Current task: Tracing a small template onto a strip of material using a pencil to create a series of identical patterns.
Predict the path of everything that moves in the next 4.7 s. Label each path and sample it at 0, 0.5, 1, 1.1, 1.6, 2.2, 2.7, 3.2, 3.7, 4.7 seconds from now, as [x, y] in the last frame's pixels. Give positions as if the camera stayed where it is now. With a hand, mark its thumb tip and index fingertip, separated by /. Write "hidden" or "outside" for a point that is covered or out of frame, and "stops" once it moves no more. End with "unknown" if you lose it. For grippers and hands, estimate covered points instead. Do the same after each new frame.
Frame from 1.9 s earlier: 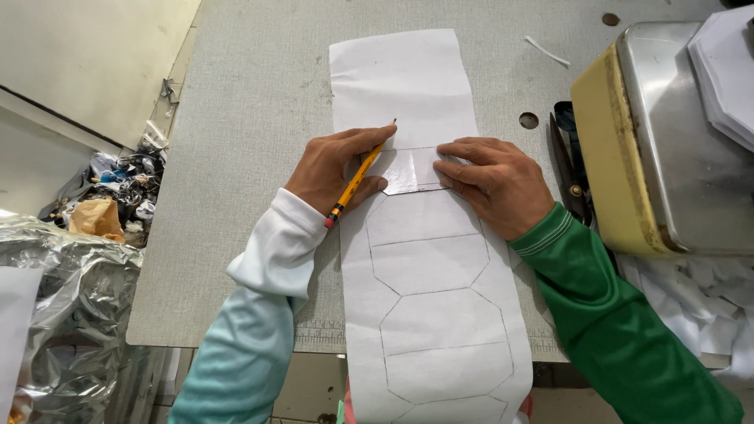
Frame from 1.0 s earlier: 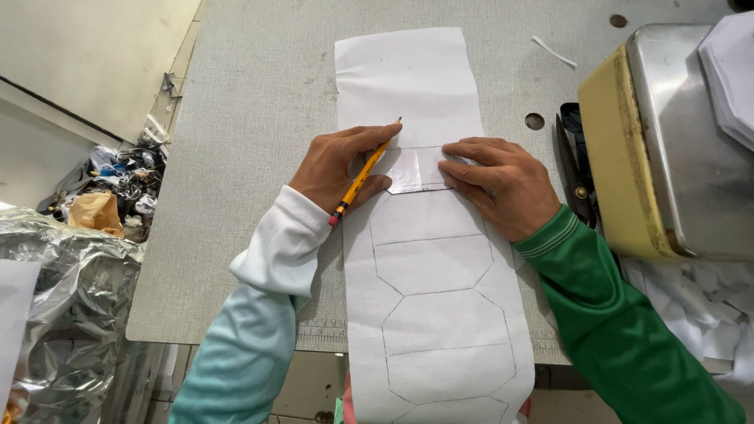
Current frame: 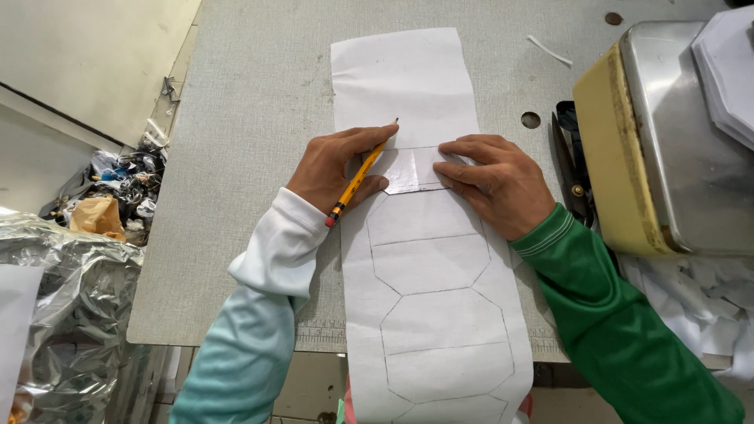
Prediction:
yellow pencil with red eraser: [359, 175] [375, 192] [387, 193] [389, 197] [399, 205] [445, 214] stops
left hand: [385, 180]/[396, 127] [387, 182]/[418, 148] [404, 183]/[424, 154] [408, 185]/[425, 157] [411, 184]/[434, 170] [409, 184]/[418, 182] [410, 186]/[422, 179] [399, 183]/[412, 177] stops

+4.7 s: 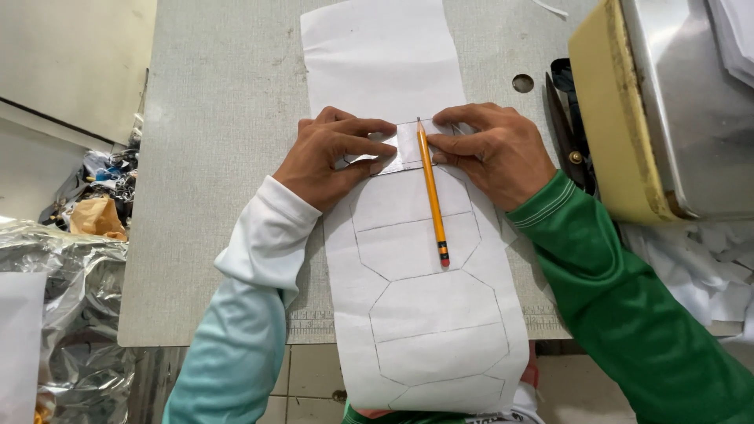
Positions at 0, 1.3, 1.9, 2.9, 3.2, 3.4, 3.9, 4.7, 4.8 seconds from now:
yellow pencil with red eraser: [432, 192] [432, 192] [485, 158] [526, 143] [515, 145] [510, 148] [510, 161] [505, 157] [503, 156]
left hand: [381, 164]/[397, 152] [402, 157]/[415, 153] [399, 153]/[429, 145] [414, 156]/[440, 140] stops
right hand: [435, 153]/[428, 140] [439, 144]/[443, 129] [471, 156]/[442, 142] [471, 128]/[480, 119] [464, 126]/[475, 121] [462, 128]/[473, 123] [459, 149]/[476, 136] [460, 142]/[470, 131] [460, 141]/[469, 127]

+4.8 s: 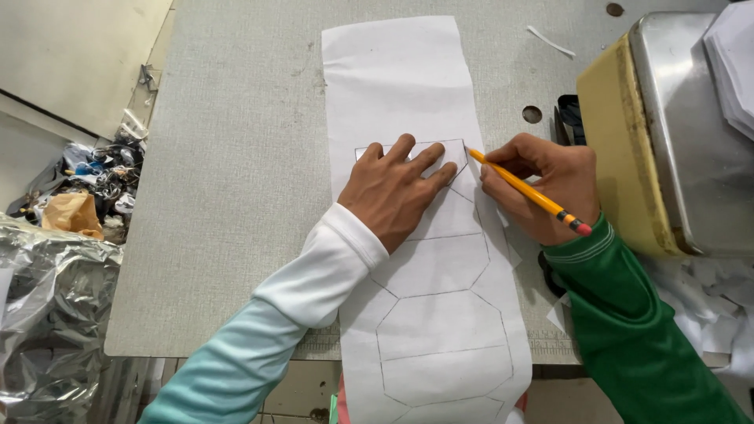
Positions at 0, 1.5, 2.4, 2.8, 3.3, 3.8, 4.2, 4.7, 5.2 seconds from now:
yellow pencil with red eraser: [527, 190] [547, 147] [560, 135] [565, 130] [502, 173] [463, 178] [431, 176] [420, 178] [372, 151]
left hand: [428, 181]/[453, 167] [421, 176]/[442, 167] [421, 180]/[448, 166] [421, 180]/[448, 165] [421, 181]/[452, 163] [407, 174]/[421, 160] [417, 175]/[446, 125] [412, 174]/[430, 154] [390, 151]/[400, 131]
right hand: [477, 169]/[487, 157] [480, 163]/[483, 171] [490, 146]/[494, 153] [498, 138]/[502, 145] [470, 149]/[469, 147] [441, 173]/[440, 154] [440, 172]/[448, 146] [431, 175]/[428, 170] [428, 174]/[396, 169]

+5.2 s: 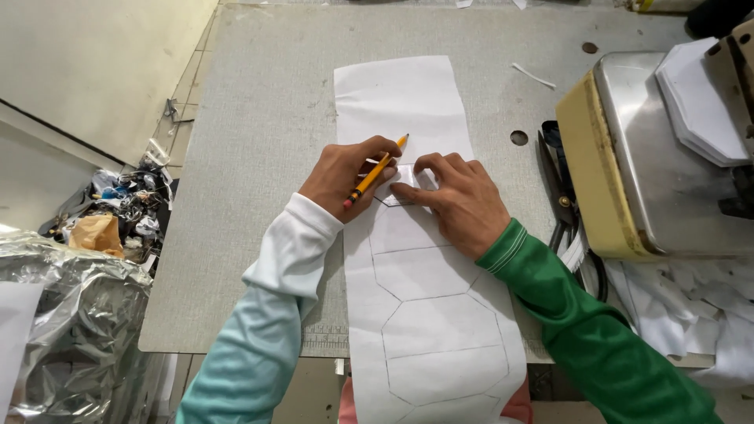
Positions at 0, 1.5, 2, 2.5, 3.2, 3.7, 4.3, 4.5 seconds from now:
yellow pencil with red eraser: [376, 172] [394, 136] [394, 140] [356, 140] [309, 150] [302, 150] [293, 150] [292, 151]
left hand: [391, 172]/[400, 155] [428, 142]/[428, 142] [426, 144]/[426, 145] [388, 146]/[389, 145] [346, 151]/[345, 150] [341, 152]/[342, 152] [334, 153]/[331, 156] [334, 153]/[329, 156]
right hand: [426, 192]/[397, 188] [428, 206]/[391, 197] [429, 208]/[392, 196] [429, 206]/[389, 196] stops

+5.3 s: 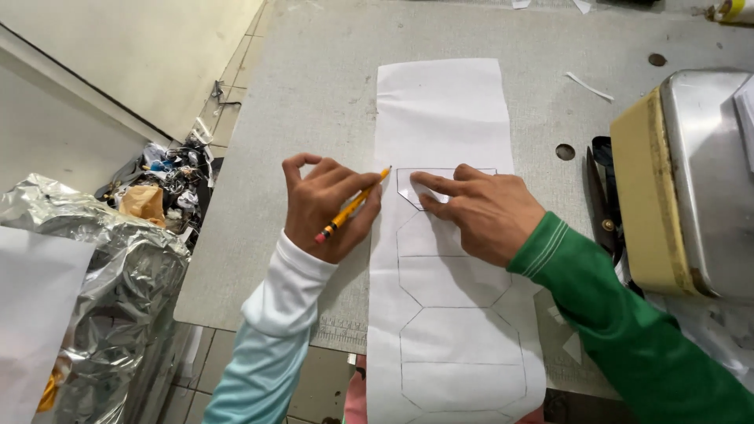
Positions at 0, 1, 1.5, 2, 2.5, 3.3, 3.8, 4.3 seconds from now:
yellow pencil with red eraser: [352, 205] [373, 227] [378, 242] [383, 250] [420, 262] [372, 142] [378, 140] [365, 132]
small glossy white template: [447, 190] [449, 191] [449, 191] [449, 191] [447, 191] [461, 163] [454, 135] [453, 144]
left hand: [380, 187]/[378, 184] [392, 204]/[391, 199] [392, 220]/[394, 215] [394, 225]/[396, 221] [419, 236]/[416, 236] [389, 143]/[394, 117] [411, 167]/[396, 117] [397, 149]/[378, 103]
right hand: [470, 213]/[425, 207] [470, 204]/[426, 211] [470, 202]/[425, 209] [474, 204]/[428, 210] [470, 203]/[422, 210] [475, 185]/[460, 190] [451, 117]/[481, 134] outside

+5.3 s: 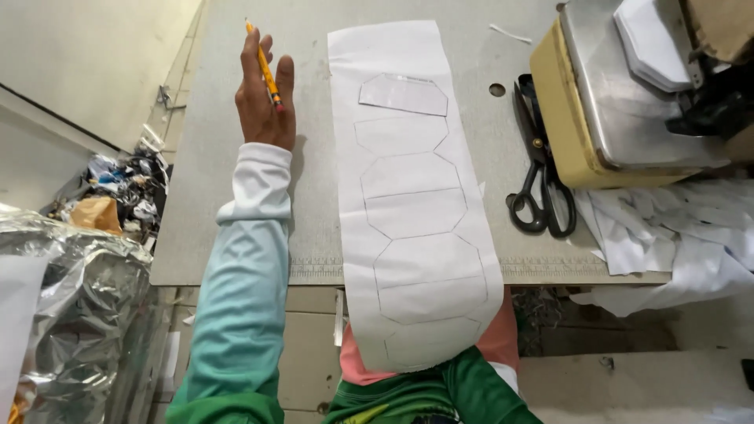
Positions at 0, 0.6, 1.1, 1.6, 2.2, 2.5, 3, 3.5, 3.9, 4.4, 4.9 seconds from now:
yellow pencil with red eraser: [265, 67] [273, 95] [224, 95] [246, 63] [384, 96] [450, 64] [443, 159] [432, 160] [437, 155] [434, 161] [433, 162]
small glossy white template: [403, 94] [403, 94] [403, 94] [403, 94] [403, 94] [402, 96] [396, 157] [403, 167] [402, 168] [398, 171] [397, 173]
left hand: [285, 62]/[258, 33] [295, 86]/[261, 57] [224, 65]/[212, 56] [269, 61]/[232, 25] [410, 71]/[420, 81] [394, 99]/[388, 59] [367, 146]/[357, 143] [382, 163]/[392, 133] [359, 150]/[379, 135] [361, 162]/[373, 141] [356, 168]/[370, 143]
right hand: outside [333, 93]/[325, 78] unknown

